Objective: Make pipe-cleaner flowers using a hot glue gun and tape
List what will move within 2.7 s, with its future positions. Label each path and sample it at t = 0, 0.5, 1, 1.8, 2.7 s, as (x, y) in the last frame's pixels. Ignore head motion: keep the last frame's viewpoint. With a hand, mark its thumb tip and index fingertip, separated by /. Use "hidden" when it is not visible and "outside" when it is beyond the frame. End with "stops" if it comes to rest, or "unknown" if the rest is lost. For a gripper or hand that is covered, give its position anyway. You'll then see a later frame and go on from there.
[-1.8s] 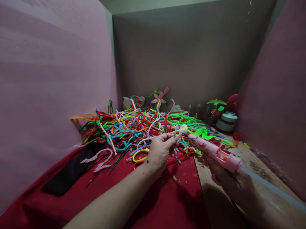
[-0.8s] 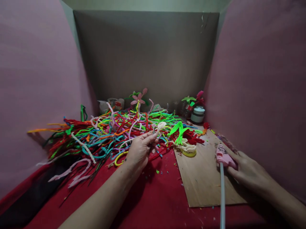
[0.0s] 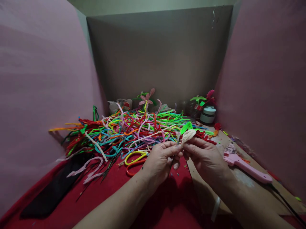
cream pipe-cleaner flower on wire stem: (182, 141) (183, 142) (183, 143) (185, 146) (171, 131)
left hand: (184, 146)/(181, 151) (183, 148)/(182, 151) (185, 151)/(182, 154) (186, 157)/(180, 158) (174, 138)/(171, 139)
right hand: (184, 145)/(183, 142) (183, 145)/(185, 146) (185, 148)/(187, 149) (185, 152)/(186, 152) (205, 141)/(203, 143)

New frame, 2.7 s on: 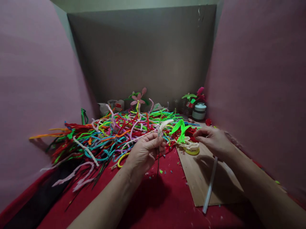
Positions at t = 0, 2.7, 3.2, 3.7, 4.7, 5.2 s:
pink hot glue gun: hidden (221, 142) hidden hidden (195, 141) (194, 141)
cream pipe-cleaner flower on wire stem: (161, 130) (156, 128) (154, 128) (157, 130) stops
right hand: (196, 137)/(194, 139) (217, 152)/(210, 152) unknown

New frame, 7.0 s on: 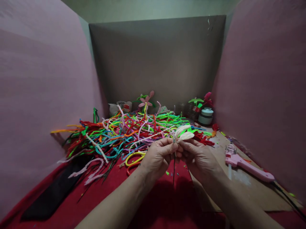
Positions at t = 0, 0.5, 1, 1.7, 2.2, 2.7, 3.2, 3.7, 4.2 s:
cream pipe-cleaner flower on wire stem: (175, 137) (177, 139) (178, 141) (181, 144) (182, 146) (172, 135) (165, 130) (176, 140) (179, 140)
cream pipe-cleaner petal: (186, 136) (189, 136) (189, 137) (189, 139) (188, 139) (179, 127) (170, 124) (183, 134) (185, 135)
left hand: (179, 144)/(179, 148) (180, 144)/(176, 147) (181, 150)/(176, 150) (185, 160)/(185, 151) (188, 162)/(185, 158) (180, 146)/(175, 147) (172, 138)/(167, 141) (184, 147)/(183, 143) (187, 152)/(183, 151)
right hand: (180, 142)/(181, 144) (181, 144)/(181, 148) (180, 145)/(181, 149) (181, 151)/(180, 151) (183, 154)/(182, 149) (193, 141)/(187, 136) (198, 146)/(198, 149) (201, 140)/(195, 137) (209, 141)/(206, 128)

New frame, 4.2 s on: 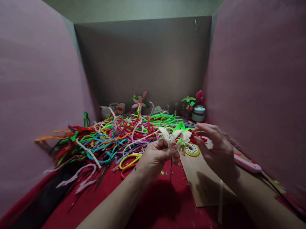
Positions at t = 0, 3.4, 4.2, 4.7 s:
pink hot glue gun: (243, 162) (194, 146) stops
cream pipe-cleaner flower on wire stem: (171, 140) (156, 132) (156, 132) (153, 129)
cream pipe-cleaner petal: (176, 134) (160, 125) (161, 125) (157, 123)
cream pipe-cleaner petal: (185, 138) (166, 127) (167, 127) (164, 125)
left hand: (179, 151)/(175, 150) (163, 138)/(157, 140) (164, 138)/(158, 140) (160, 136)/(155, 139)
right hand: (199, 138)/(196, 126) (182, 150)/(176, 135) (182, 152)/(177, 135) (182, 154)/(177, 137)

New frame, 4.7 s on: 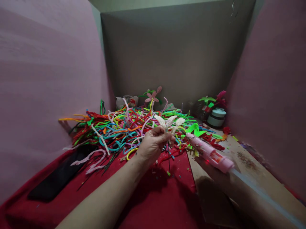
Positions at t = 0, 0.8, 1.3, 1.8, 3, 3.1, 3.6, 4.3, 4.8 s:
pink hot glue gun: (210, 153) (232, 165) (252, 177) stops
cream pipe-cleaner flower on wire stem: (166, 126) (167, 127) (170, 130) (169, 129) (178, 137) (179, 137) (180, 140) (182, 142) (181, 136)
cream pipe-cleaner petal: (171, 120) (173, 120) (175, 124) (175, 123) (181, 129) (181, 130) (183, 132) (181, 132) (183, 127)
cream pipe-cleaner petal: (179, 123) (181, 124) (182, 127) (182, 125) (190, 132) (191, 132) (192, 136) (192, 135) (194, 131)
left hand: (174, 134)/(167, 136) (177, 136)/(169, 138) (177, 138)/(169, 140) (176, 139)/(169, 141) (185, 146)/(175, 148) (185, 146)/(175, 149) (187, 155)/(176, 151) (190, 157)/(188, 151) (186, 152)/(184, 155)

